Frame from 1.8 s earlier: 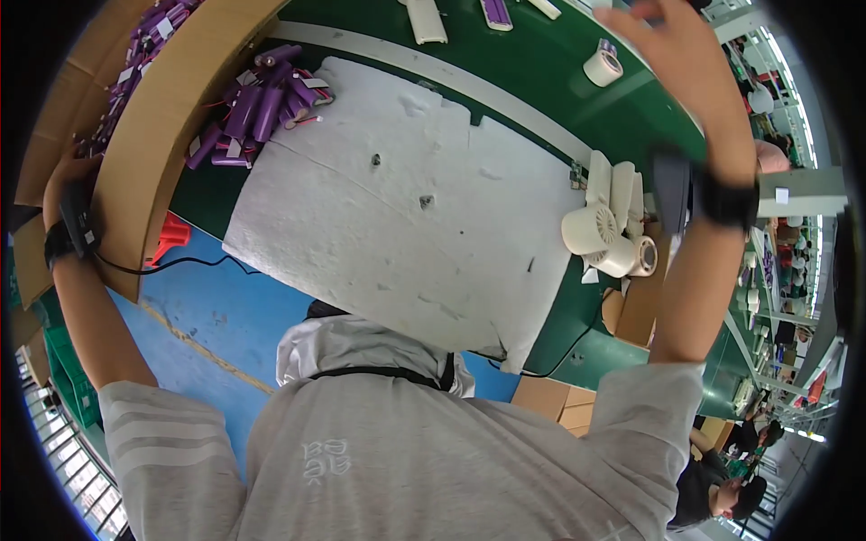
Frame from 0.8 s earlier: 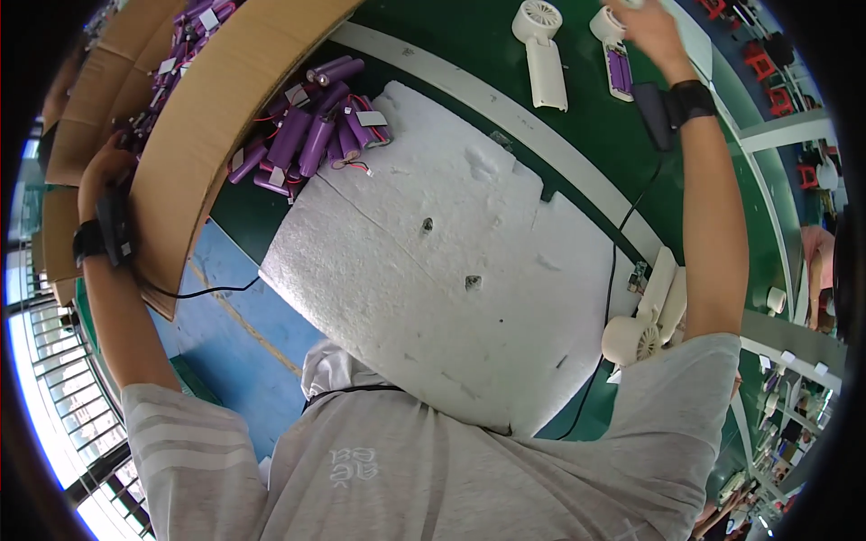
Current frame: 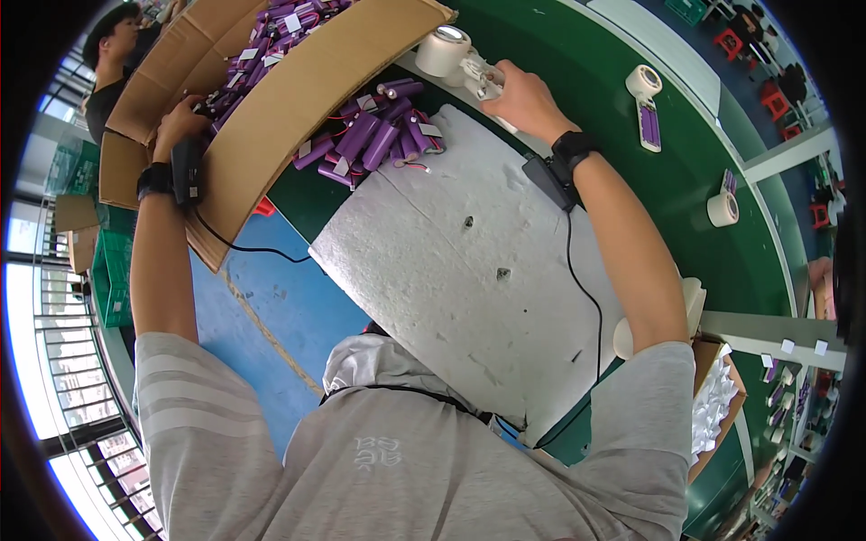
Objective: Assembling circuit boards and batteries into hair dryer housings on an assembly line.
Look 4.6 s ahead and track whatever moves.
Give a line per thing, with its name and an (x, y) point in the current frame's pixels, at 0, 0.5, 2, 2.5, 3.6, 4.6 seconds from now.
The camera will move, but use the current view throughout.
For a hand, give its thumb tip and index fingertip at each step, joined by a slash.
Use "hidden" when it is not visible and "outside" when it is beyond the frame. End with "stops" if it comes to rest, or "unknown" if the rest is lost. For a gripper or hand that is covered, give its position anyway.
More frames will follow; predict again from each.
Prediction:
white fan housing with open handle and circuit board: (471, 72) (459, 68) (641, 281) (567, 294) (554, 287) (560, 290)
white fan housing with closed handle: (467, 89) (448, 90) (438, 77) stops
handful of purple battery packs: (206, 111) (200, 116) (387, 166) (373, 111) hidden hidden
purple battery pack with red wire: hidden hidden hidden hidden (377, 80) (596, 327)
left hand: (203, 122)/(200, 99) (198, 120)/(197, 109) (392, 156)/(411, 126) (382, 98)/(372, 75) (378, 88)/(359, 73) (531, 309)/(561, 277)
right hand: (480, 106)/(497, 73) (475, 90)/(487, 65) (607, 317)/(608, 313) (556, 327)/(590, 302) (553, 313)/(575, 290) (575, 309)/(583, 308)

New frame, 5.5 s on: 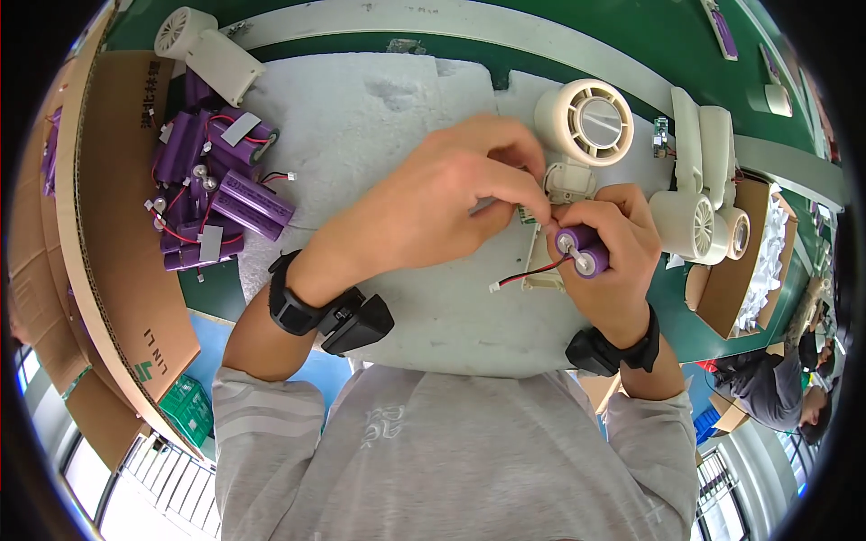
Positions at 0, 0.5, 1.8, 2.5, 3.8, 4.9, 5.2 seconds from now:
purple battery pack with red wire: (582, 249) (583, 246) (610, 233) (603, 247) (585, 247) (598, 247) (594, 234)
left hand: (507, 207)/(538, 200) (515, 217)/(545, 217) (553, 198)/(545, 200) (538, 217)/(566, 192) (515, 215)/(551, 195) (518, 209)/(572, 182) (525, 208)/(562, 181)
right hand: (552, 232)/(562, 216) (555, 228)/(564, 218) (561, 217)/(567, 199) (554, 223)/(563, 209) (543, 226)/(549, 215) (552, 222)/(565, 198) (552, 209)/(580, 179)

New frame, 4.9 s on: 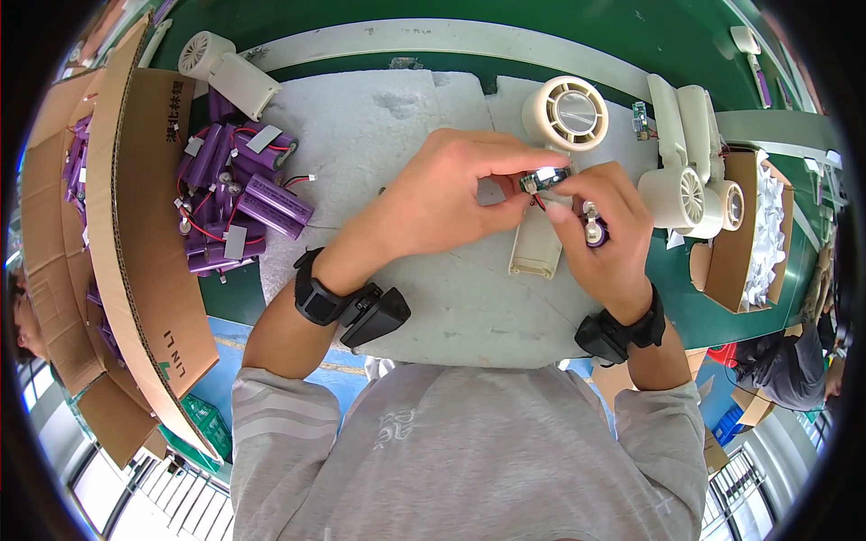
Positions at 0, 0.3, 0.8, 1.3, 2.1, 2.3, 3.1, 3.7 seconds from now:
purple battery pack with red wire: (594, 227) (588, 215) (590, 212) (593, 227) (591, 218) (591, 215) (590, 238) (580, 211)
right hand: (549, 210)/(557, 185) (548, 198)/(567, 164) (549, 196)/(564, 164) (557, 205)/(561, 182) (558, 195)/(568, 175) (557, 192)/(567, 173) (578, 256)/(587, 197) (596, 232)/(601, 226)

